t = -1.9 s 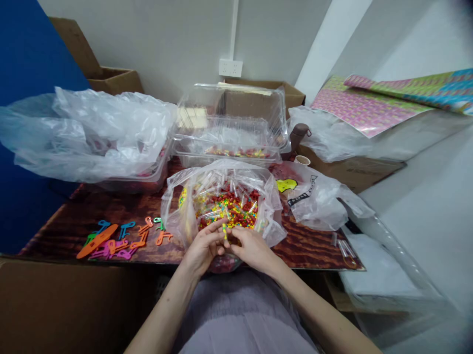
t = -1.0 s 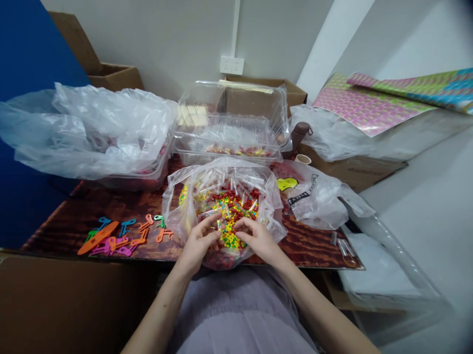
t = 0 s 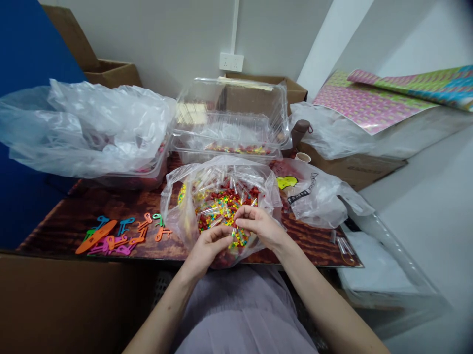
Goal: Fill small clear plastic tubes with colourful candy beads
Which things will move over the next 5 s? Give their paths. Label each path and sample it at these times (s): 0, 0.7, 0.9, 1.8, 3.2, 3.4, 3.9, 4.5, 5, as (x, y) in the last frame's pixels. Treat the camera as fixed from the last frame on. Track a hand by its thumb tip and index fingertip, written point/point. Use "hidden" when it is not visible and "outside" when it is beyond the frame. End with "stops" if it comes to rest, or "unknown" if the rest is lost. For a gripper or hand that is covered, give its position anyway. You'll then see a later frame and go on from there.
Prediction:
left hand: (236, 239)/(236, 234) (236, 237)/(236, 233) (238, 236)/(240, 232) (234, 228)/(237, 225) (222, 228)/(223, 227) (222, 227)/(223, 227) (228, 227)/(231, 228) (228, 231)/(232, 226) (225, 229)/(224, 221)
right hand: (234, 223)/(237, 221) (235, 224)/(238, 223) (237, 224)/(239, 223) (233, 219)/(237, 219) (241, 229)/(239, 232) (243, 227)/(239, 228) (246, 222)/(245, 222) (253, 225)/(252, 230) (233, 234)/(230, 237)

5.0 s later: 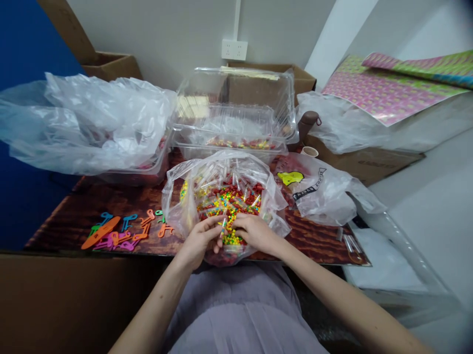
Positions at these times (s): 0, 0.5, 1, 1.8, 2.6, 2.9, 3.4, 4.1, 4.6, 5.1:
left hand: (227, 227)/(226, 218) (226, 230)/(229, 220) (231, 229)/(230, 220) (233, 230)/(237, 228) (235, 226)/(233, 223) (226, 223)/(224, 220) (236, 231)/(235, 227) (233, 230)/(233, 226) (228, 229)/(230, 225) (233, 228)/(230, 226)
right hand: (235, 231)/(232, 234) (238, 230)/(232, 223) (239, 228)/(237, 224) (248, 223)/(248, 219) (232, 217)/(234, 219) (237, 233)/(234, 237) (234, 216)/(230, 218) (246, 218)/(241, 221) (252, 217)/(247, 220) (248, 221)/(244, 222)

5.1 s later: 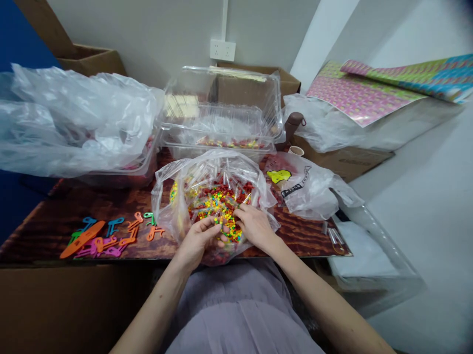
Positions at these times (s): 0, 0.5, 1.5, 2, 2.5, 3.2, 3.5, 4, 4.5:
small clear plastic candy tube: (220, 229) (219, 229) (225, 232) (218, 227) (224, 228) (224, 232) (227, 232) (250, 147) hidden
left hand: (225, 227)/(222, 225) (227, 229)/(224, 227) (230, 232)/(229, 241) (224, 223)/(223, 224) (228, 229)/(225, 227) (230, 231)/(226, 234) (232, 231)/(227, 236) (215, 209)/(216, 205) (210, 219)/(214, 218)
right hand: (240, 220)/(236, 221) (241, 210)/(237, 209) (226, 224)/(229, 222) (239, 223)/(235, 223) (241, 215)/(238, 219) (229, 224)/(235, 223) (228, 223)/(234, 224) (258, 140)/(256, 143) (273, 126)/(268, 126)

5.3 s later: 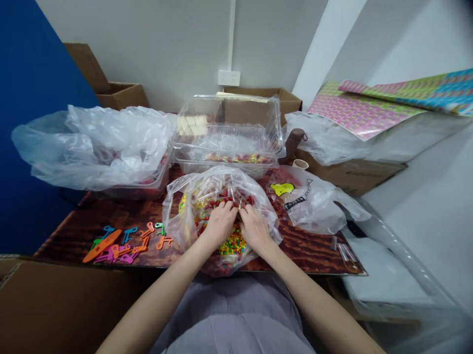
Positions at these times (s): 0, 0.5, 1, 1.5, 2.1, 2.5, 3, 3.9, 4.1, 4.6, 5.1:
small clear plastic candy tube: hidden hidden (244, 225) (226, 228) (229, 231) (222, 231) hidden hidden hidden hidden (227, 229)
left hand: (231, 216)/(235, 215) (222, 224)/(226, 221) (226, 239)/(228, 239) (222, 219)/(217, 219) (224, 219)/(218, 219) (223, 224)/(217, 223) (199, 198)/(198, 195) (219, 245)/(223, 246) (220, 248)/(222, 249) (231, 237)/(237, 237) (229, 232)/(230, 228)
right hand: (244, 220)/(240, 216) (245, 218)/(242, 218) (244, 221)/(246, 214) (225, 236)/(233, 234) (229, 240)/(235, 239) (224, 237)/(224, 243) (233, 238)/(231, 239) (238, 237)/(235, 237) (242, 236)/(236, 234) (249, 232)/(244, 227) (244, 234)/(237, 233)

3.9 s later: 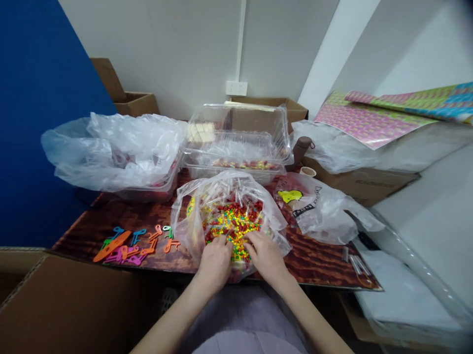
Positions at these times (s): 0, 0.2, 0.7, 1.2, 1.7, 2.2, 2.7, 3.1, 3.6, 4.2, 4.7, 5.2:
small clear plastic candy tube: hidden hidden hidden (235, 235) (227, 238) (223, 238) (222, 241) (223, 240) (223, 244) (229, 243) stops
left hand: (227, 251)/(230, 253) (228, 254)/(229, 256) (239, 244)/(244, 244) (238, 238)/(239, 234) (231, 238)/(228, 231) (226, 237)/(223, 234) (225, 241)/(224, 229) (226, 242)/(225, 232) (227, 243)/(226, 238) (236, 246)/(235, 239) (235, 246)/(233, 239) (232, 243)/(232, 234)
right hand: (247, 243)/(243, 244) (250, 242)/(244, 241) (257, 239)/(253, 233) (253, 241)/(245, 239) (251, 243)/(250, 248) (239, 247)/(233, 245) (238, 242)/(234, 237) (242, 246)/(235, 247) (236, 245)/(235, 239) (239, 241)/(233, 240) (240, 243)/(235, 245) (236, 241)/(237, 237)

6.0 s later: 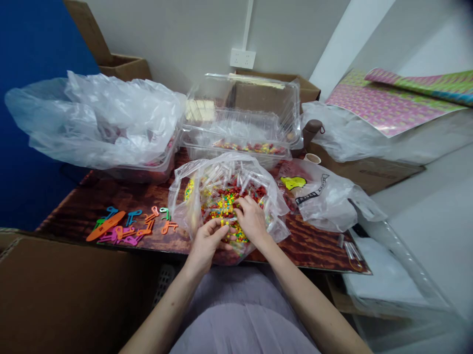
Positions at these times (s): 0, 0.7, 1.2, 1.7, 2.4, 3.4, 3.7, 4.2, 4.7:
small clear plastic candy tube: (225, 225) (233, 229) (236, 232) (233, 228) (215, 226) (215, 225) (214, 227) (215, 227) (224, 226)
left hand: (232, 226)/(229, 225) (240, 230)/(237, 232) (241, 234)/(240, 243) (238, 229)/(237, 242) (221, 222)/(221, 221) (219, 223)/(220, 220) (220, 224)/(220, 221) (220, 226)/(219, 227) (229, 228)/(227, 231)
right hand: (238, 208)/(234, 205) (241, 217)/(238, 215) (241, 231)/(240, 231) (237, 226)/(236, 226) (247, 218)/(244, 222) (245, 220)/(240, 223) (248, 212)/(244, 211) (244, 210)/(242, 209) (230, 215)/(232, 214)

